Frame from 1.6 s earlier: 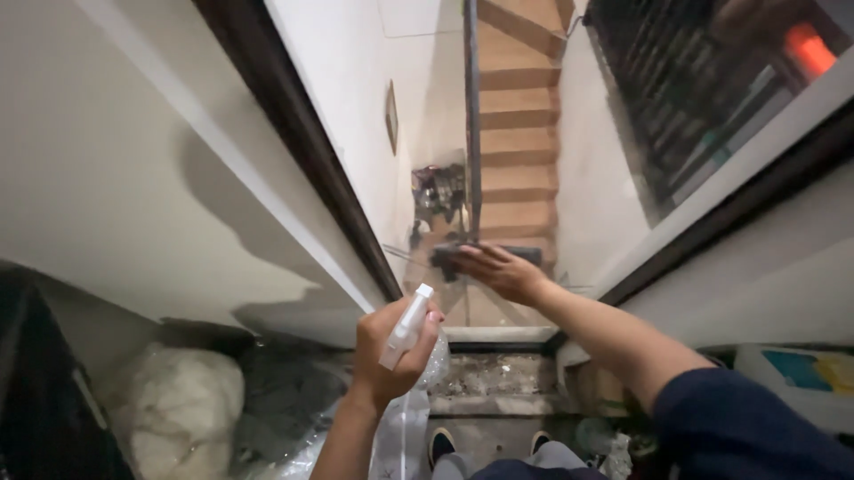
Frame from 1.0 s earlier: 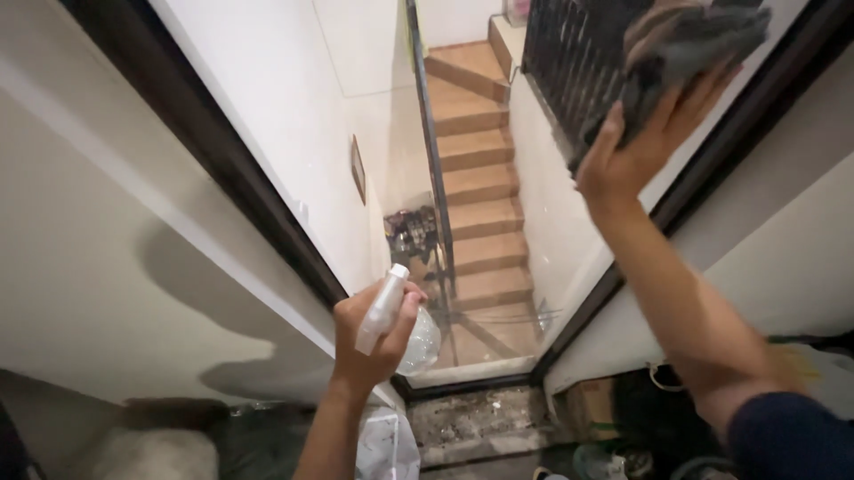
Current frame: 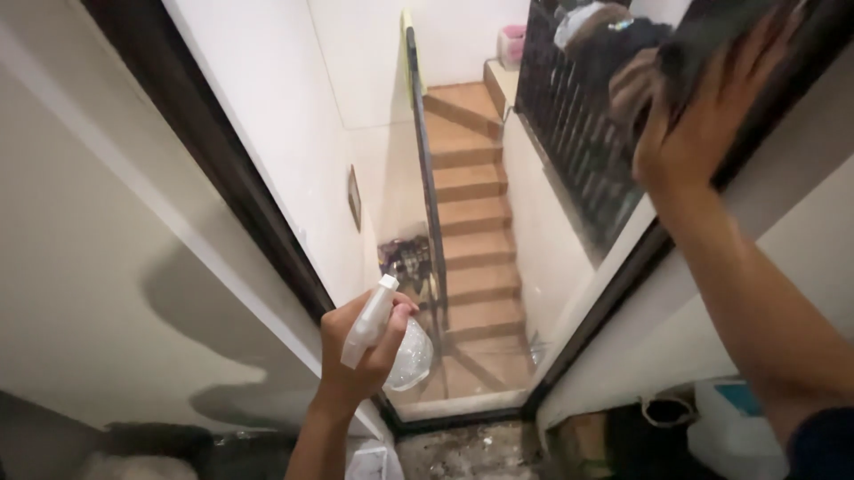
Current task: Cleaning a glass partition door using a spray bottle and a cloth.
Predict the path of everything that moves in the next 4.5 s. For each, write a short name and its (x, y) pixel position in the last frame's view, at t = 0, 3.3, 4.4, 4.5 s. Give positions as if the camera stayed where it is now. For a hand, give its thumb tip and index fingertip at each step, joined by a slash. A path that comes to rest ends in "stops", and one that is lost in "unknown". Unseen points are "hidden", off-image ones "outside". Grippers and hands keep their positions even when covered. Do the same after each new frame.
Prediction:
clear spray bottle with white trigger: (391, 333) (431, 355) (368, 368) (365, 367)
dark gray cloth: (721, 53) hidden (533, 268) (500, 278)
left hand: (401, 301)/(408, 302) (452, 336)/(451, 333) (380, 340)/(386, 342) (375, 337)/(382, 338)

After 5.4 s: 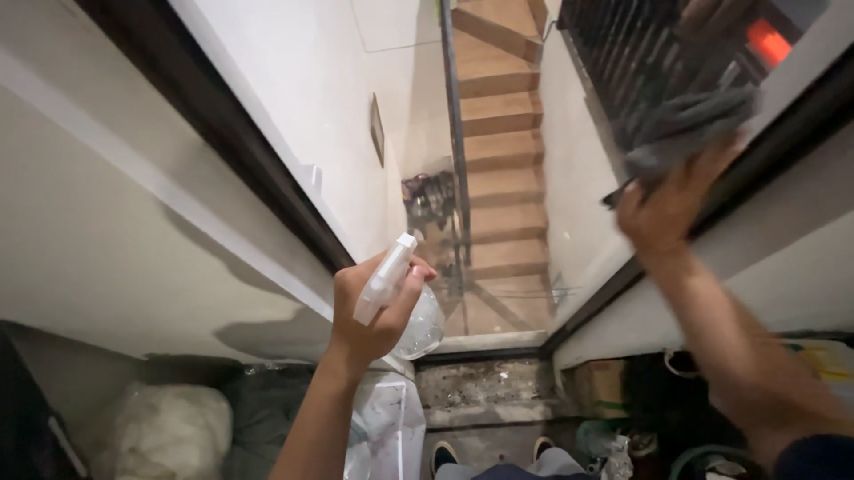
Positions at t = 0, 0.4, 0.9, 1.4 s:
clear spray bottle with white trigger: (402, 299) (404, 293) (363, 297) (407, 294)
dark gray cloth: (685, 137) (617, 41) (375, 246) (651, 207)
left hand: (416, 267)/(425, 269) (413, 263)/(424, 263) (361, 271)/(372, 265) (411, 267)/(423, 265)
right hand: (631, 179)/(663, 145) (596, 61)/(657, 4) (388, 273)/(369, 252) (615, 233)/(640, 205)

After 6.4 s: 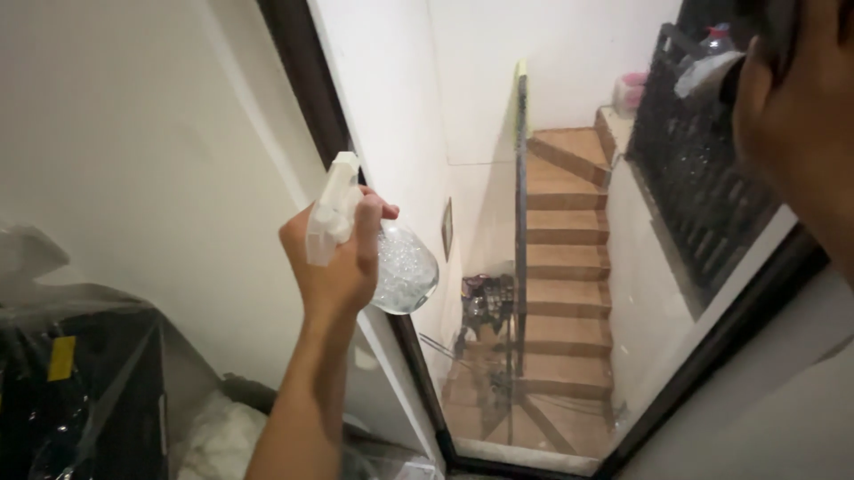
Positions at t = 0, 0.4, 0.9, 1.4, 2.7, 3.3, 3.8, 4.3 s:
clear spray bottle with white trigger: (371, 240) (362, 241) (368, 247) (382, 239) (382, 276) (383, 307) (417, 311) (426, 309)
dark gray cloth: hidden (787, 47) (778, 73) (768, 107) (742, 122) (451, 273) (741, 168) (498, 297)
left hand: (371, 191)/(379, 199) (368, 199)/(378, 204) (379, 207)/(389, 214) (398, 203)/(406, 209) (400, 233)/(410, 236) (400, 270)/(409, 273) (434, 280)/(440, 284) (435, 281)/(441, 282)

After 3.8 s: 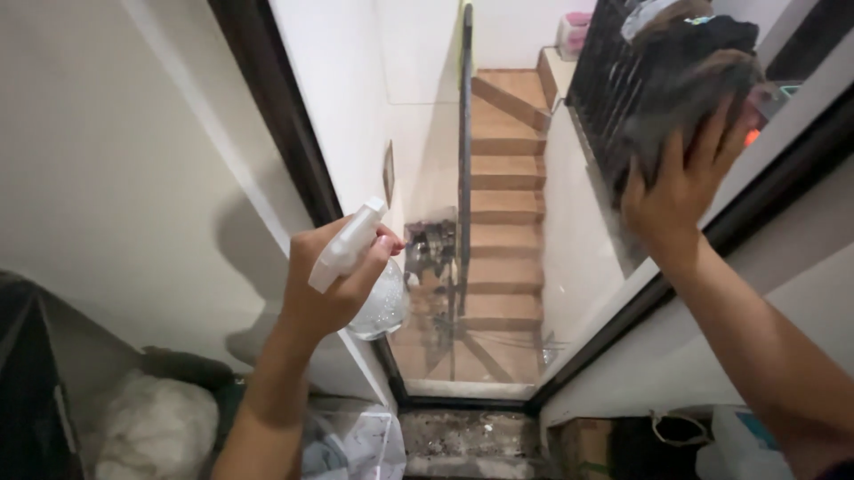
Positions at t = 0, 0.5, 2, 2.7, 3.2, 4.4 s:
clear spray bottle with white trigger: (366, 272) (374, 268) (397, 314) (416, 274) stops
dark gray cloth: (690, 117) (447, 251) (587, 247) (636, 107) (599, 68) (634, 189)
left hand: (385, 237)/(391, 241) (384, 238)/(391, 238) (398, 286)/(406, 284) (424, 242)/(432, 239) (416, 241)/(424, 240) (428, 242)/(431, 243)
right hand: (634, 164)/(664, 130) (468, 271)/(445, 251) (579, 265)/(581, 244) (597, 151)/(606, 117) (564, 120)/(583, 79) (617, 219)/(629, 192)

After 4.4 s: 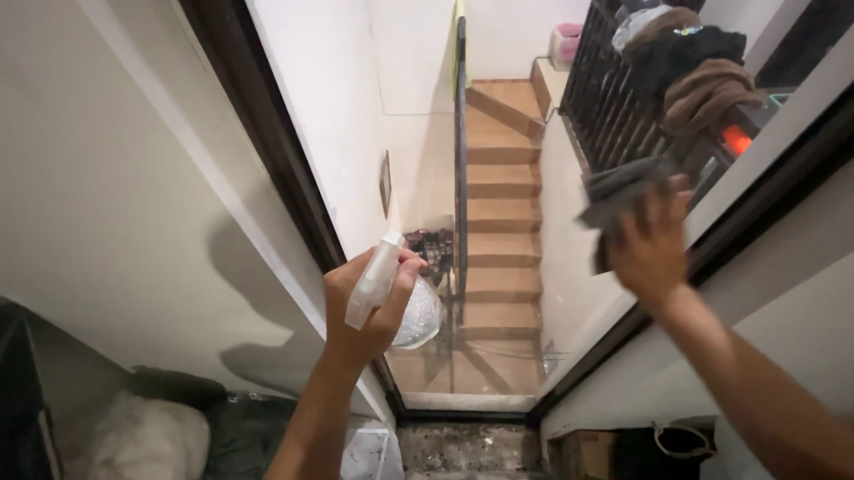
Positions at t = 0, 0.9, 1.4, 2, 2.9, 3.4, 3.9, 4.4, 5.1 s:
clear spray bottle with white trigger: (396, 293) (390, 279) (388, 276) (455, 334) (368, 317) (359, 313) (379, 311) (445, 346) (349, 331)
dark gray cloth: (627, 197) (603, 218) (578, 109) (744, 92) (733, 111) (737, 112) (739, 104) (732, 106) (538, 161)
left hand: (411, 260)/(414, 261) (409, 243)/(411, 243) (405, 243)/(409, 244) (476, 308)/(479, 313) (385, 282)/(392, 290) (372, 275)/(380, 279) (396, 278)/(403, 281) (468, 320)/(470, 320) (355, 294)/(366, 298)
right hand: (611, 228)/(622, 200) (597, 244)/(603, 223) (558, 164)/(566, 118) (693, 128)/(744, 87) (697, 142)/(751, 97) (696, 145)/(744, 103) (693, 155)/(736, 110) (681, 154)/(729, 106) (502, 202)/(522, 172)

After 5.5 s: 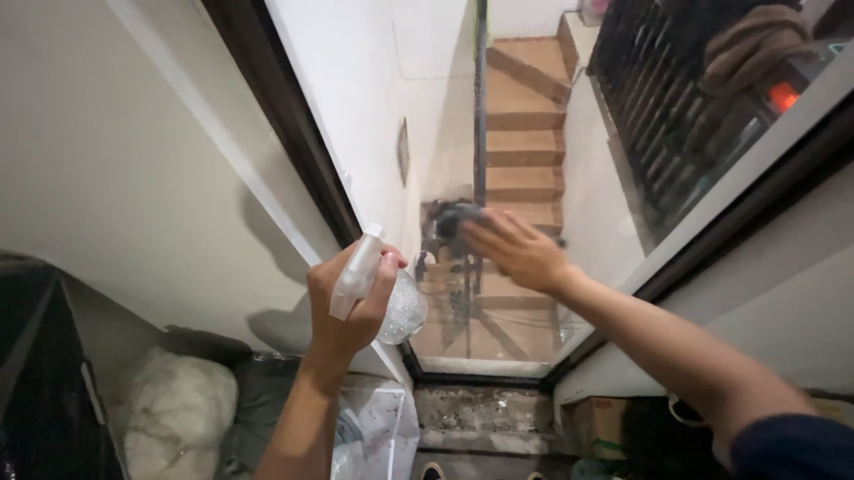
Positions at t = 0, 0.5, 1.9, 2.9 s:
clear spray bottle with white trigger: (379, 289) (383, 280) (362, 283) (438, 229)
dark gray cloth: (474, 227) (799, 17) outside (522, 134)
left hand: (388, 252)/(399, 259) (394, 245)/(403, 249) (370, 242)/(380, 246) (459, 192)/(456, 191)
right hand: (497, 245)/(466, 232) (716, 83)/(786, 12) (698, 1)/outside (517, 182)/(520, 145)

